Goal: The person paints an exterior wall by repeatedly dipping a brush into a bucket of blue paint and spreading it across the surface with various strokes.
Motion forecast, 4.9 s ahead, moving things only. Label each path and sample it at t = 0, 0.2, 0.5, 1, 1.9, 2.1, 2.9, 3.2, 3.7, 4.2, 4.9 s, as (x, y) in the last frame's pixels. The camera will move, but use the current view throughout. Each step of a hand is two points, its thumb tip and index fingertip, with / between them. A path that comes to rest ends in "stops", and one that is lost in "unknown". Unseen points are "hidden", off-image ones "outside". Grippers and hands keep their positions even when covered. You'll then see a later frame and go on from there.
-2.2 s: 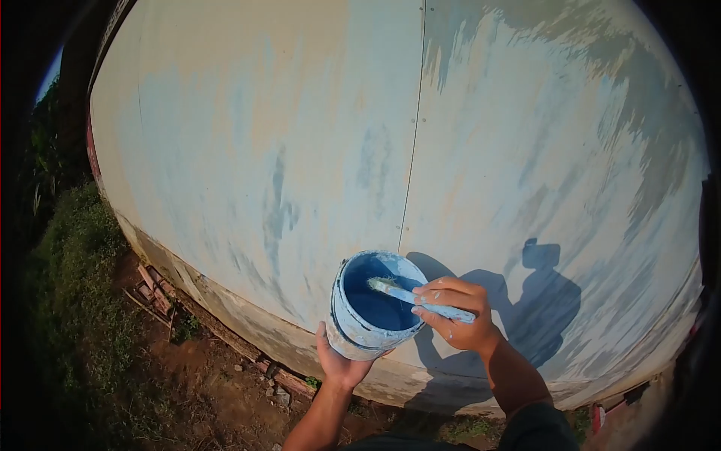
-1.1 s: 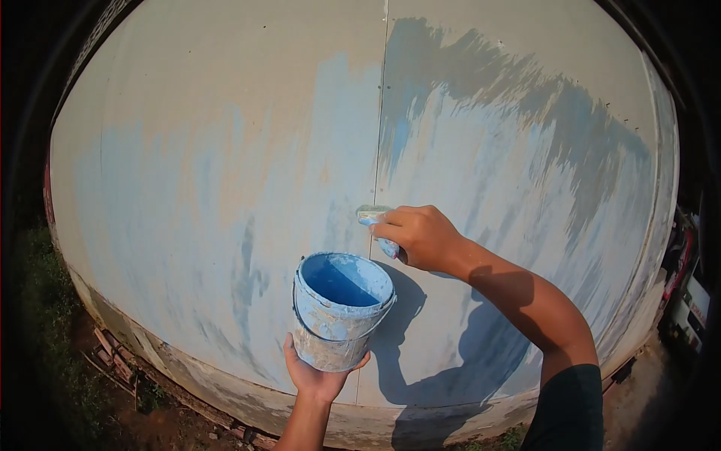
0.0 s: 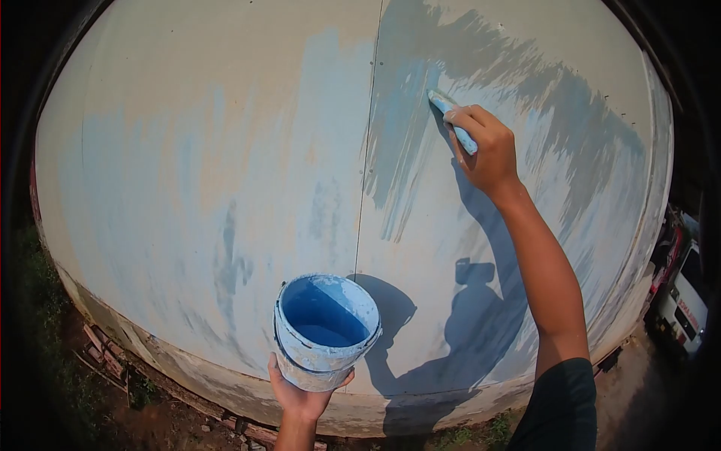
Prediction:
blue paint bucket: (323, 331) (323, 333) (320, 333) (321, 335) (322, 338) (322, 341) (313, 348) (308, 355) (299, 369) (303, 361) (273, 372)
blue-handled paintbrush: (451, 118) (405, 206) (401, 227) (366, 254) (411, 225) (407, 229) (371, 331) (387, 240) (347, 318) (375, 247) (318, 341)
left hand: (269, 353)/(309, 328) (268, 356)/(307, 331) (272, 352)/(307, 330) (267, 355)/(302, 332) (272, 355)/(305, 335) (273, 354)/(304, 336) (271, 366)/(298, 346) (267, 374)/(292, 355) (254, 391)/(271, 371) (256, 385)/(277, 361) (223, 400)/(237, 368)
right hand: (454, 131)/(449, 118) (410, 221)/(403, 215) (408, 240)/(400, 228) (374, 261)/(364, 253) (420, 241)/(409, 225) (410, 247)/(402, 237) (379, 336)/(369, 329) (387, 258)/(381, 248) (352, 327)/(349, 323) (377, 250)/(375, 245) (313, 347)/(312, 341)

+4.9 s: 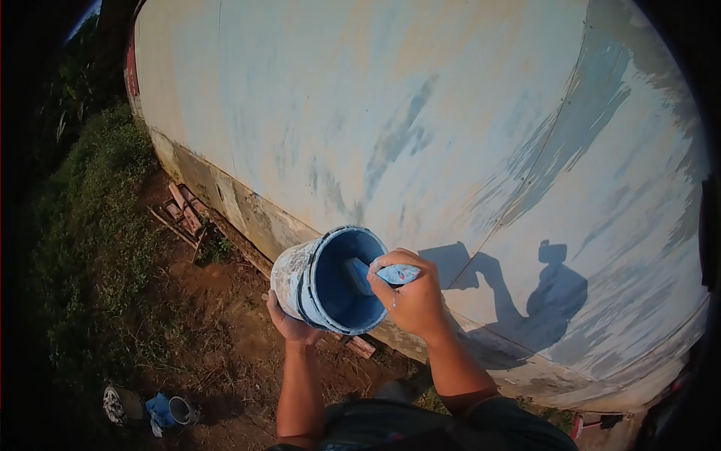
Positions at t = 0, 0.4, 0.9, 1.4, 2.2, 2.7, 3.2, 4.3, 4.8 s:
blue paint bucket: (329, 281) (325, 292) (338, 283) (365, 279) (413, 242) (469, 144) (470, 84) (443, 99) (449, 96)
blue-handled paintbrush: (381, 274) (365, 287) (400, 291) (432, 266) (499, 230) (561, 97) outside outside outside
left hand: (267, 289)/(296, 263) (263, 299)/(289, 272) (278, 301)/(304, 271) (302, 294)/(338, 266) (345, 261)/(390, 234) (403, 153)/(456, 141) (406, 88)/(457, 83) (386, 104)/(434, 97) (396, 108)/(441, 98)
right hand: (372, 278)/(375, 272) (365, 295)/(365, 280) (404, 297)/(409, 288) (431, 284)/(432, 269) (501, 252)/(500, 235) (558, 115)/(555, 94) outside outside outside

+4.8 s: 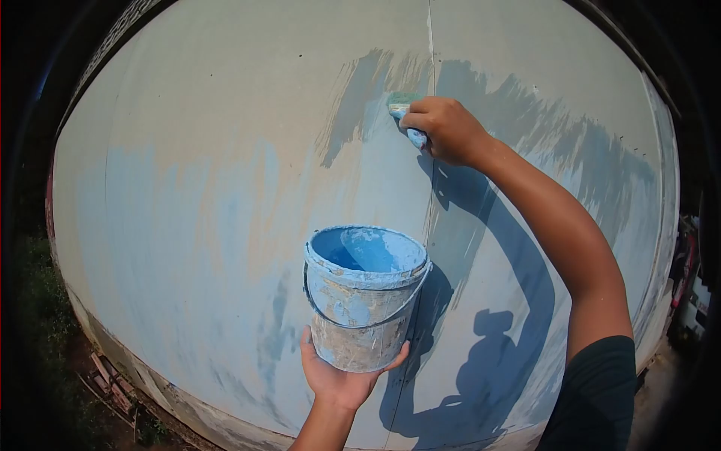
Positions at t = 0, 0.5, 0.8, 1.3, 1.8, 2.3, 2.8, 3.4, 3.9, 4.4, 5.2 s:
blue paint bucket: (364, 299) (348, 280) (342, 278) (344, 278) (343, 282) (344, 285) (345, 289) (348, 292) (375, 331) (407, 366) (383, 399)
blue-handled paintbrush: (406, 118) (443, 68) (466, 161) (462, 168) (475, 78) (483, 87) (458, 176) (398, 210) (428, 286) (457, 330) (422, 381)
left hand: (314, 328)/(355, 302) (305, 317)/(341, 278) (294, 317)/(330, 279) (291, 315)/(329, 279) (291, 320)/(330, 285) unknown
right hand: (416, 136)/(407, 126) (453, 79)/(445, 70) (469, 169)/(466, 161) (469, 183)/(464, 172) (482, 91)/(475, 81) (480, 96)/(479, 90) (462, 182)/(460, 176) (405, 223)/(398, 209) (410, 286)/(401, 295) (444, 334)/(438, 335) (413, 382)/(409, 376)

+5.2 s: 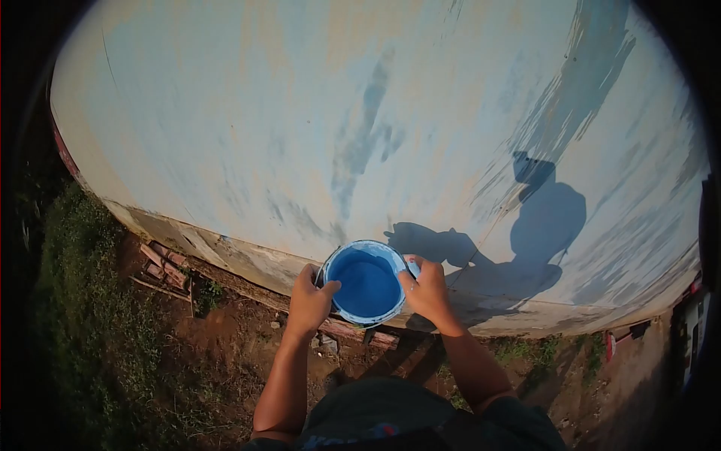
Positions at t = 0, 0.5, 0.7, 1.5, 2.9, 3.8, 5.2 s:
blue paint bucket: (364, 282) (356, 274) (348, 274) (315, 279) (309, 286) (253, 260) (230, 137)
blue-handled paintbrush: (412, 271) (407, 275) (400, 281) (324, 281) (329, 279) (269, 242) (219, 48)
left hand: (336, 279)/(327, 277) (321, 259)/(322, 266) (318, 247)/(323, 253) (280, 251)/(289, 256) (268, 250)/(279, 255) (217, 157)/(223, 179) outside/(205, 5)
right hand: (401, 270)/(401, 260) (394, 271)/(399, 257) (383, 274)/(390, 265) (322, 297)/(323, 280) (333, 294)/(330, 282) (260, 242)/(285, 225) (222, 83)/(220, 42)

